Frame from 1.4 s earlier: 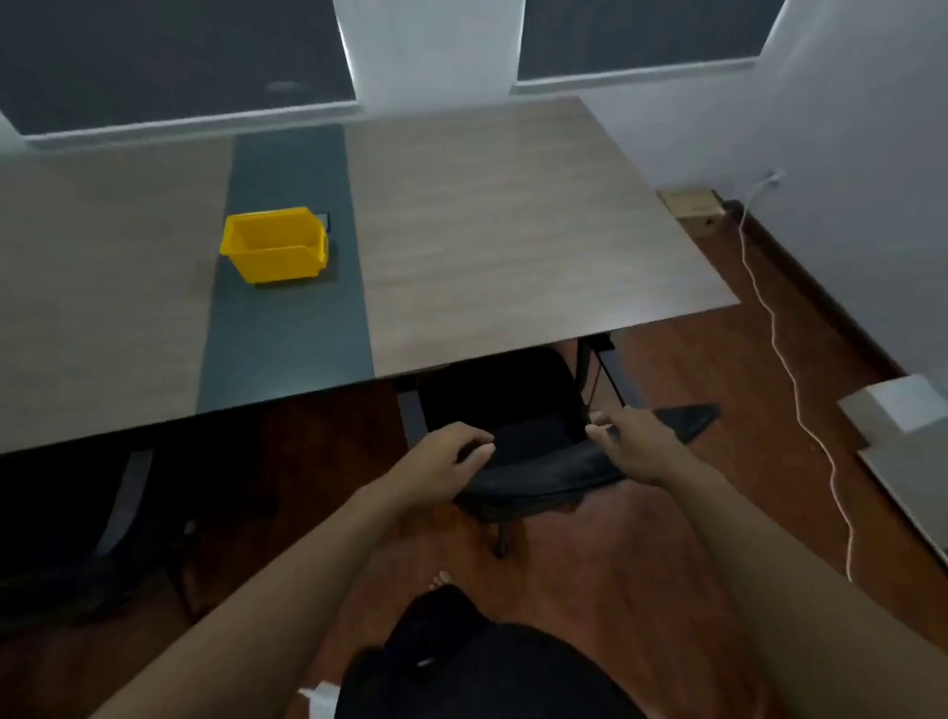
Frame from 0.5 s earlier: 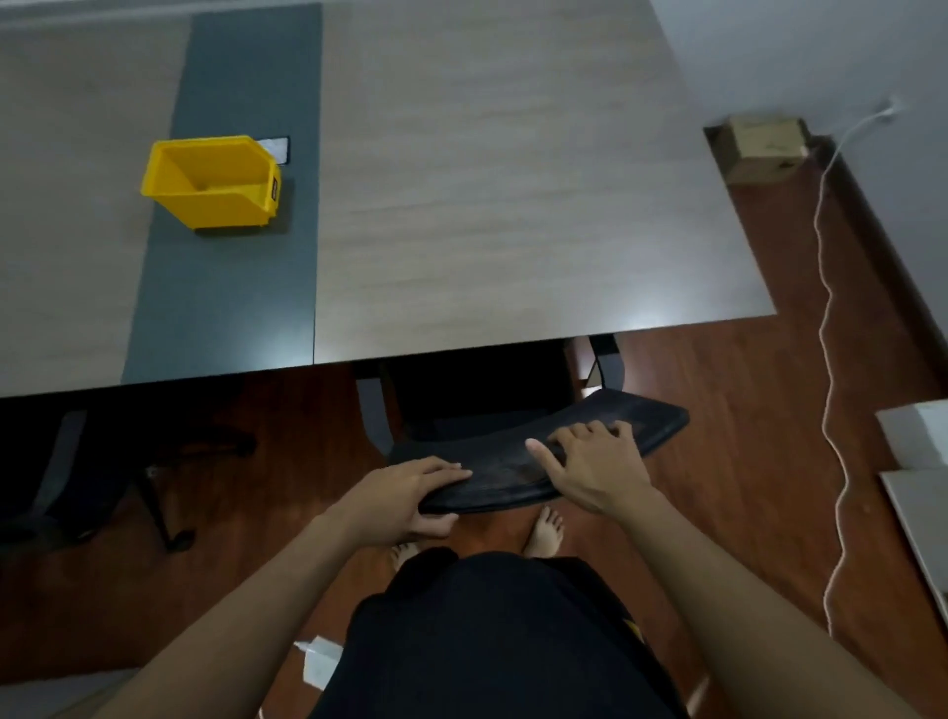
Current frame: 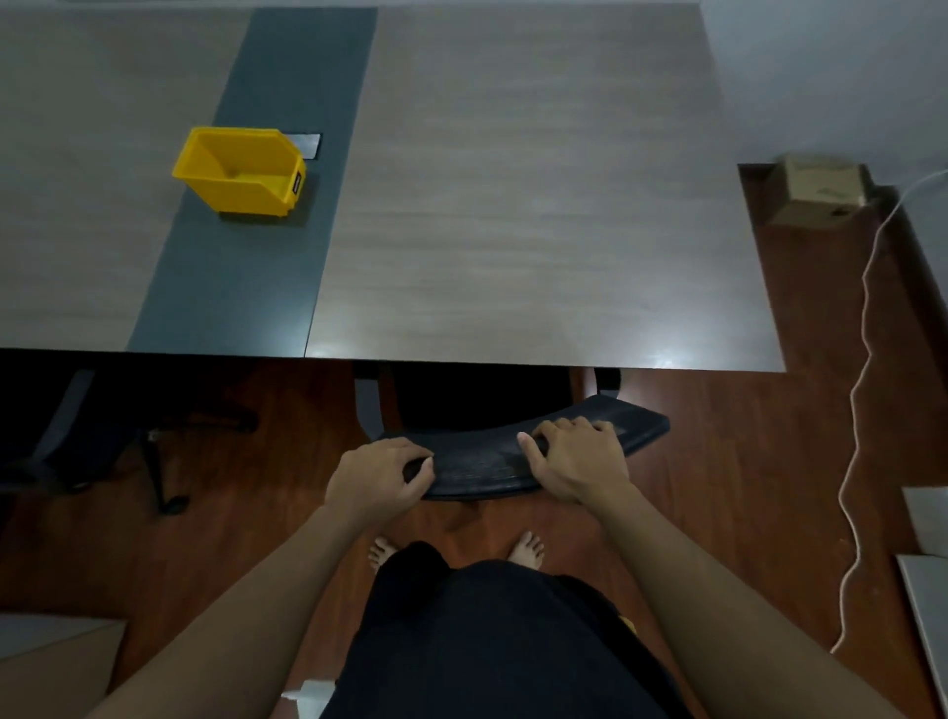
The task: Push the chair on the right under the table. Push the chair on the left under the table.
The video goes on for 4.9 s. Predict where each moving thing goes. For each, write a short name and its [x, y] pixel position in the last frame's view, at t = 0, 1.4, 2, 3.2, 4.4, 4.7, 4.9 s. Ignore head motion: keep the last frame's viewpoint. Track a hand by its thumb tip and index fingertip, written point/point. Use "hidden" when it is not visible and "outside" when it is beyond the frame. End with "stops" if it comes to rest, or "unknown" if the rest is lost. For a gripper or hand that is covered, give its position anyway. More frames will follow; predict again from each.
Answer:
black wheeled office chair: [496, 442] [455, 404] [608, 401] stops
left hand: [429, 458]/[429, 456] [385, 381]/[394, 369] [77, 430]/[98, 409] outside outside outside outside
right hand: [522, 433]/[542, 433] [483, 373]/[510, 375] [215, 387]/[253, 377] outside outside outside outside

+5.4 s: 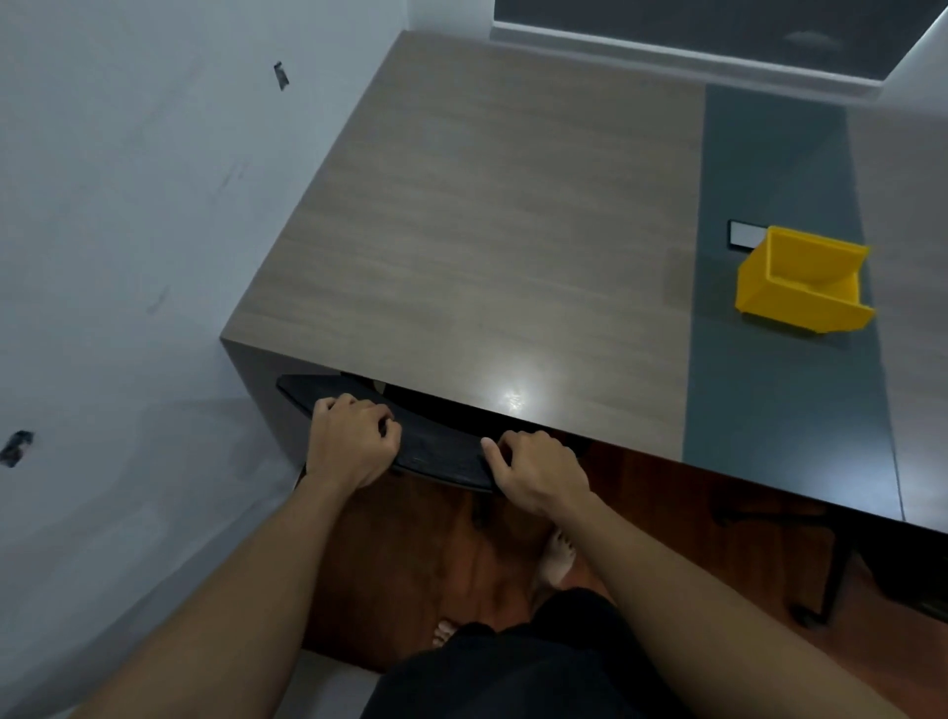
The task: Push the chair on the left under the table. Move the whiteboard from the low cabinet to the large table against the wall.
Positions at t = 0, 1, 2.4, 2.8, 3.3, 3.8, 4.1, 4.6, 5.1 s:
black wheeled office chair: [437, 442] [448, 423] [440, 430] stops
large table with a gray stripe: [778, 282] [778, 282] [778, 282] [778, 282] [795, 308] [802, 333] [824, 328] [859, 323] [910, 323]
left hand: [387, 423]/[382, 430] [412, 407]/[408, 395] [809, 609]/[778, 565] [809, 509]/[782, 475] [775, 444]/[754, 408] [757, 443]/[756, 406] [757, 438]/[755, 401] [757, 423]/[756, 386] [757, 419]/[757, 383]
right hand: [484, 439]/[506, 458] [544, 428]/[554, 425] outside outside [846, 465]/[856, 440] [831, 457]/[857, 428] [831, 450]/[858, 422] [829, 436]/[856, 406] [827, 434]/[854, 405]

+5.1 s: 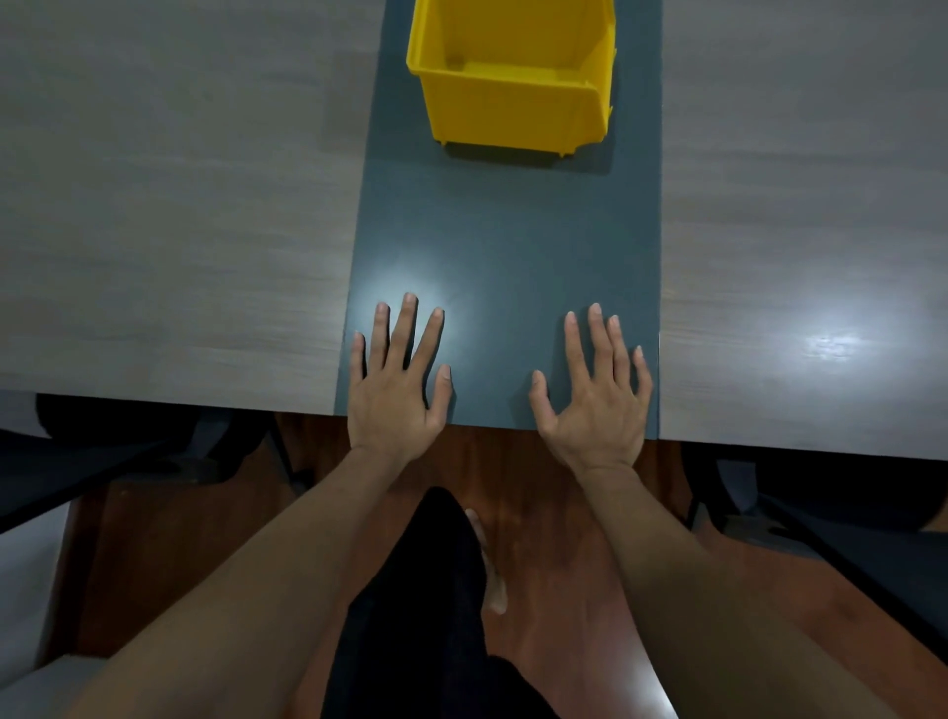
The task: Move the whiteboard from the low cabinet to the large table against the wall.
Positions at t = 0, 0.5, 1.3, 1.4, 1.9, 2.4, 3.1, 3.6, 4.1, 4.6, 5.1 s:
large table with a gray stripe: [514, 160] outside stops
left hand: [441, 367]/[429, 310] [425, 363]/[415, 310] [178, 536]/[180, 449] [113, 586]/[121, 491] outside outside unknown
right hand: [546, 373]/[585, 317] [547, 374]/[590, 324] [519, 491]/[546, 400] [480, 489]/[508, 401] [153, 697]/[206, 551] outside outside outside outside outside outside

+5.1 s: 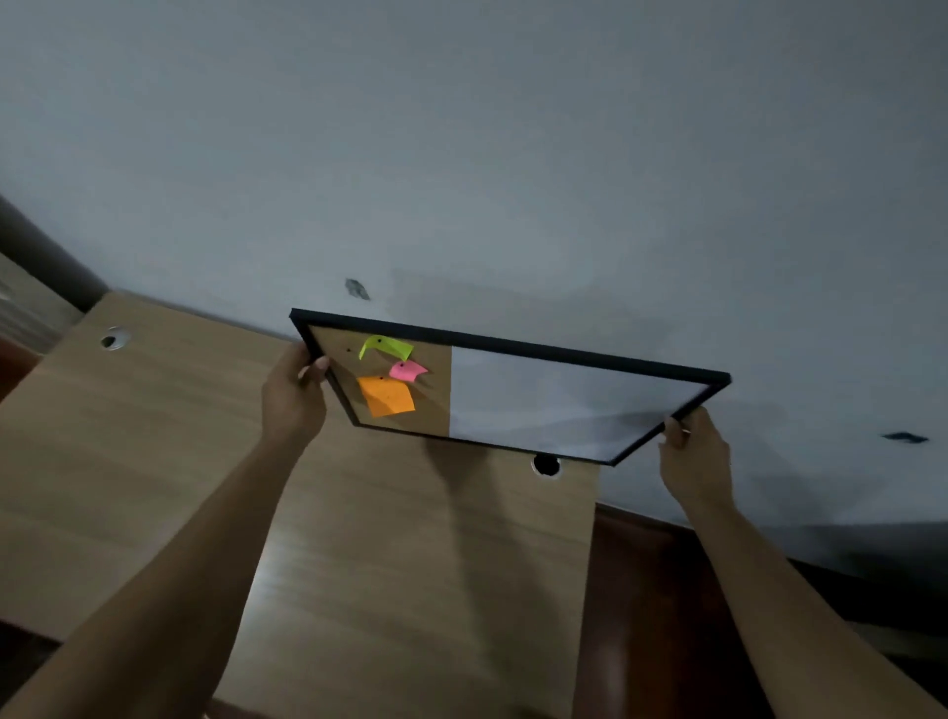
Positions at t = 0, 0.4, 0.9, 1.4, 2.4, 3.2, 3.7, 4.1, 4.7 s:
whiteboard with cork panel and sticky notes: [499, 393] [600, 471] [817, 566] outside outside outside outside outside outside
left hand: [321, 361]/[330, 347] [407, 403]/[418, 406] [610, 465]/[605, 473] [829, 518]/[825, 532] [910, 455]/[902, 463] outside/[943, 471] outside outside outside
right hand: [674, 423]/[673, 423] [848, 566]/[834, 563] outside outside outside outside outside outside outside

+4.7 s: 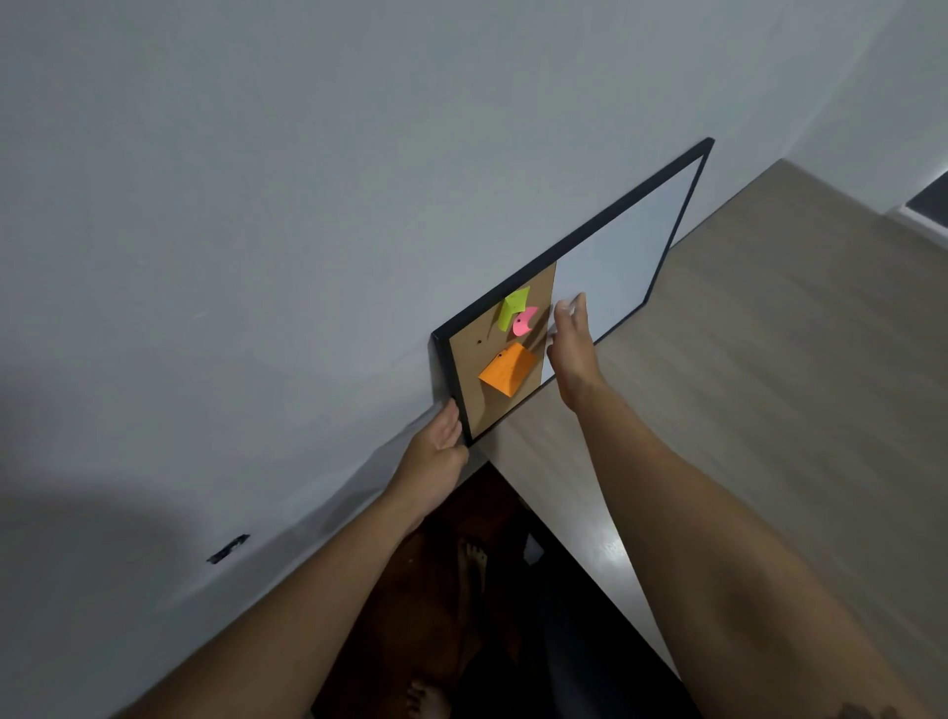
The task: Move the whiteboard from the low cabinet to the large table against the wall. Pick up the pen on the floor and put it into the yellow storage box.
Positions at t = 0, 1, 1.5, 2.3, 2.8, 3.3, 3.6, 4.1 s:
whiteboard with cork panel and sticky notes: [570, 297] [570, 316] [570, 316] [570, 316] hidden hidden hidden hidden
left hand: [458, 460]/[448, 404] [433, 583]/[451, 560] [560, 713]/[582, 679] outside outside unknown
right hand: [562, 299]/[582, 292] [580, 471]/[583, 462] [737, 655]/[712, 628] outside outside unknown

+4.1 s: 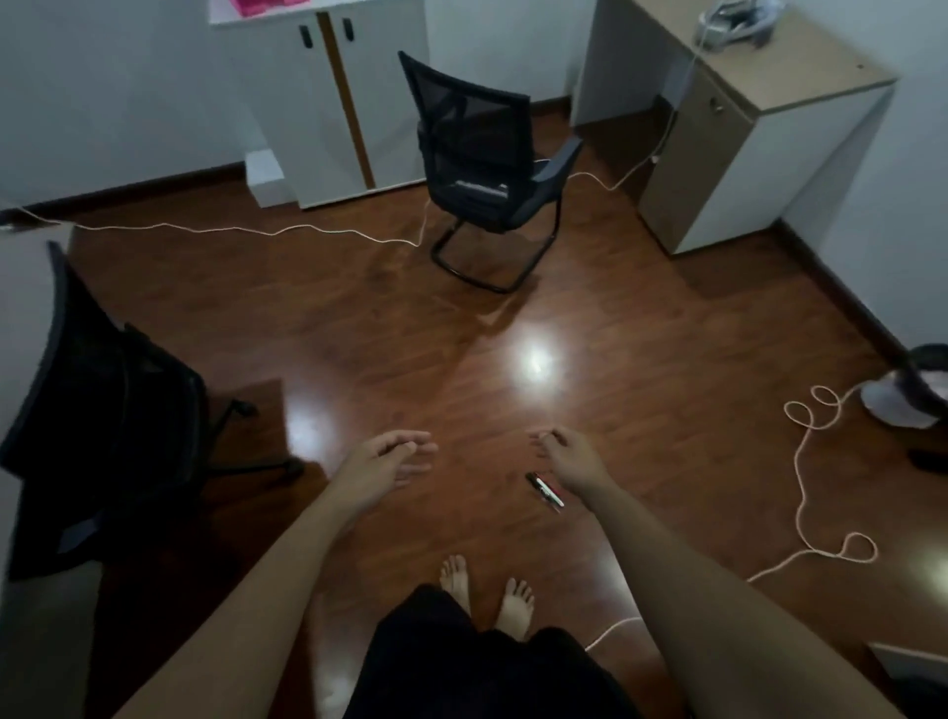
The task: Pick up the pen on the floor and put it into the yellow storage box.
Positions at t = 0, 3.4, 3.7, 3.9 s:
clear pen with a white label: [545, 497] hidden [453, 428] [409, 426]
white pen: [550, 492] [563, 423] [507, 397] [458, 392]
right hand: [542, 441]/[527, 442] [583, 447]/[583, 444] [519, 427]/[528, 420] [482, 421]/[488, 417]

